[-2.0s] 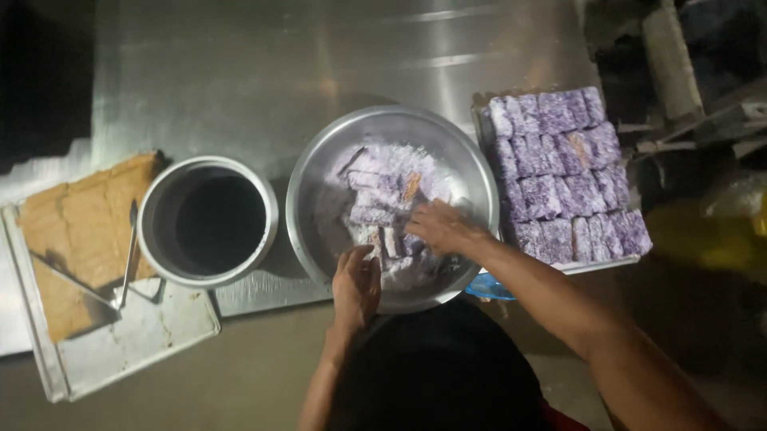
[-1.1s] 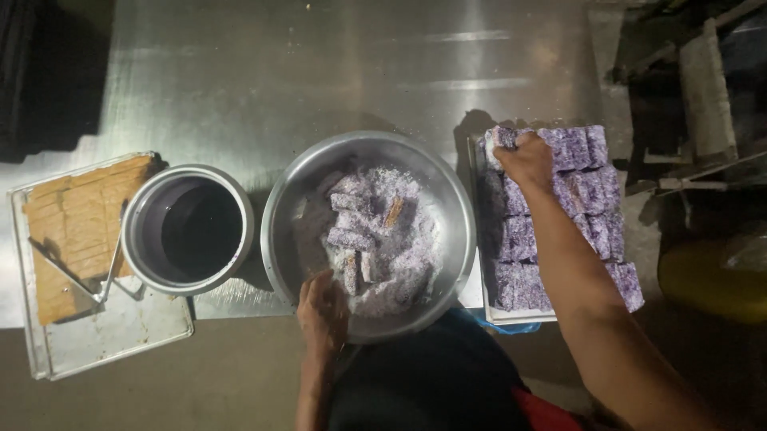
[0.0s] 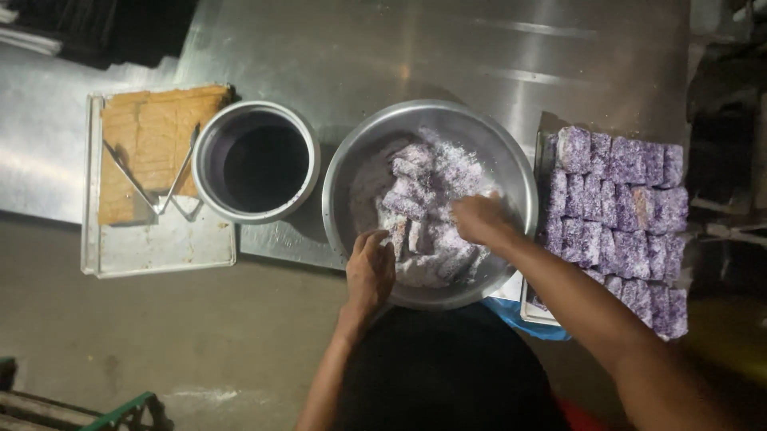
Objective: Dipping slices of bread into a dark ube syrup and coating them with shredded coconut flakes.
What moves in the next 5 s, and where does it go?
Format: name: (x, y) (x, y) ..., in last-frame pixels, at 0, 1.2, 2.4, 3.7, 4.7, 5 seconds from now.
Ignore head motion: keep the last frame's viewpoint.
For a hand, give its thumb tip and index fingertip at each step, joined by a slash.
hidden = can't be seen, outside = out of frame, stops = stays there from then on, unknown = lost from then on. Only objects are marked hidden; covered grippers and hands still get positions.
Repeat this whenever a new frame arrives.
coconut-coated bread slice with brown edge: (455, 212) (444, 206) (614, 153) (606, 155) stops
purple coconut-coated bread slice: (411, 166) (411, 166) (411, 166) (430, 179) (552, 152) (618, 152)
left hand: (389, 245)/(386, 234) (386, 246)/(380, 228) (383, 247)/(379, 234) (376, 246)/(371, 234) (371, 252)/(370, 239) (368, 252)/(365, 238)
right hand: (463, 216)/(453, 213) (444, 221)/(455, 205) (604, 158)/(620, 155) (433, 194)/(435, 174) (536, 163)/(558, 149) (608, 157)/(641, 149)

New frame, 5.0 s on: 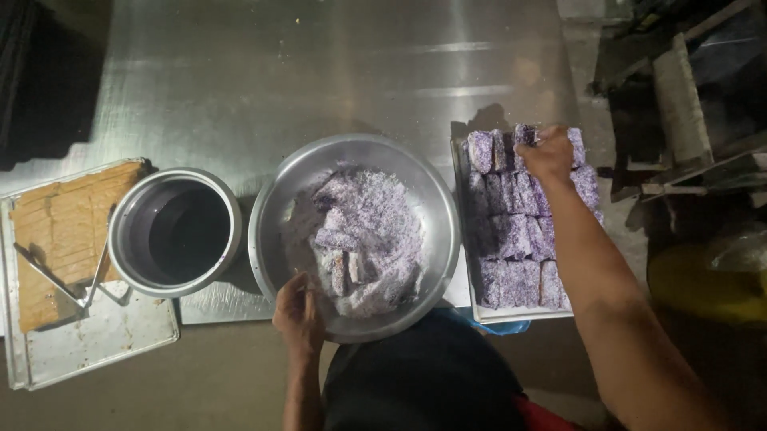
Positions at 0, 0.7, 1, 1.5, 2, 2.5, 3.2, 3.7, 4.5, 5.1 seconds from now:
purple coconut-coated bread slice: (338, 239) (342, 239) (345, 229) (378, 228) (372, 225) (547, 127) (544, 139) (541, 148) stops
pale coconut-coated bread slice: (357, 267) (357, 267) (357, 267) (357, 267) (357, 267) (357, 267) (357, 267) (368, 261) (375, 234) (565, 142)
left hand: (308, 289)/(303, 276) (273, 258)/(233, 248) (220, 265)/(202, 253) (286, 277)/(283, 264) (298, 272)/(297, 263) (297, 275)/(296, 267) stops
right hand: (518, 148)/(544, 136) (352, 239)/(350, 211) (353, 241)/(347, 218) (372, 235)/(377, 219) (366, 236)/(375, 215) (543, 132)/(551, 126) (497, 149)/(508, 134) (382, 255)/(368, 247) (382, 245)/(377, 227) (564, 139)/(574, 133)

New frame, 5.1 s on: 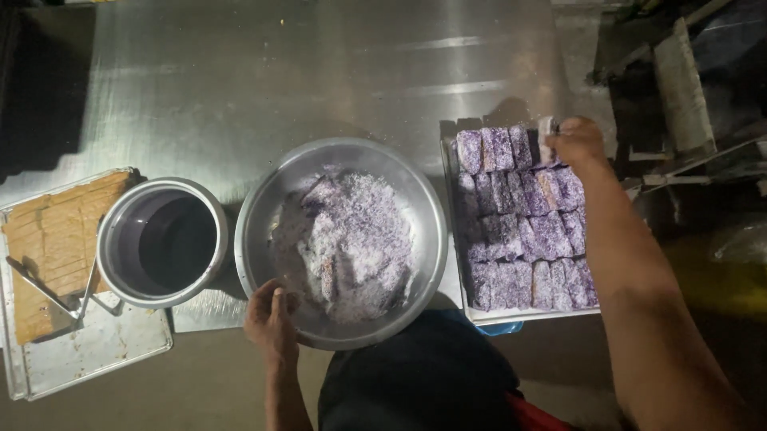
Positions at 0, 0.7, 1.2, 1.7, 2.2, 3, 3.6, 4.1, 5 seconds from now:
pale coconut-coated bread slice: (546, 140) (533, 150) stops
dark purple coconut-coated bread slice: (314, 193) (314, 193) (325, 197) (345, 208) (357, 253) (568, 127) (548, 149) stops
purple coconut-coated bread slice: hidden hidden hidden hidden hidden hidden hidden (332, 234) (373, 232)
right hand: (546, 137)/(556, 131) (429, 145)/(430, 135) (351, 200)/(326, 202) (343, 218)/(342, 191) (366, 265)/(363, 247) (556, 133)/(573, 131) (458, 140)/(459, 118) (346, 238)/(328, 233) (372, 241)/(369, 216)

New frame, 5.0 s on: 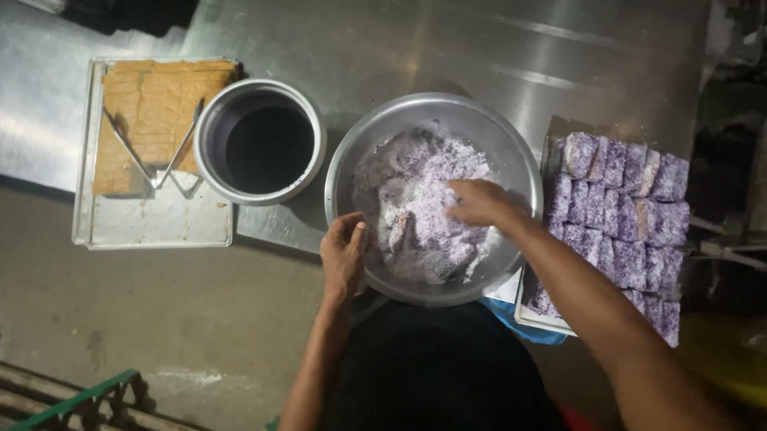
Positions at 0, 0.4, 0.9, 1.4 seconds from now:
purple coconut-coated bread slice: (448, 201) (450, 195) (432, 202) (449, 195)
right hand: (446, 210)/(448, 185) (445, 209)/(454, 189) (442, 211)/(433, 199) (438, 209)/(437, 191)

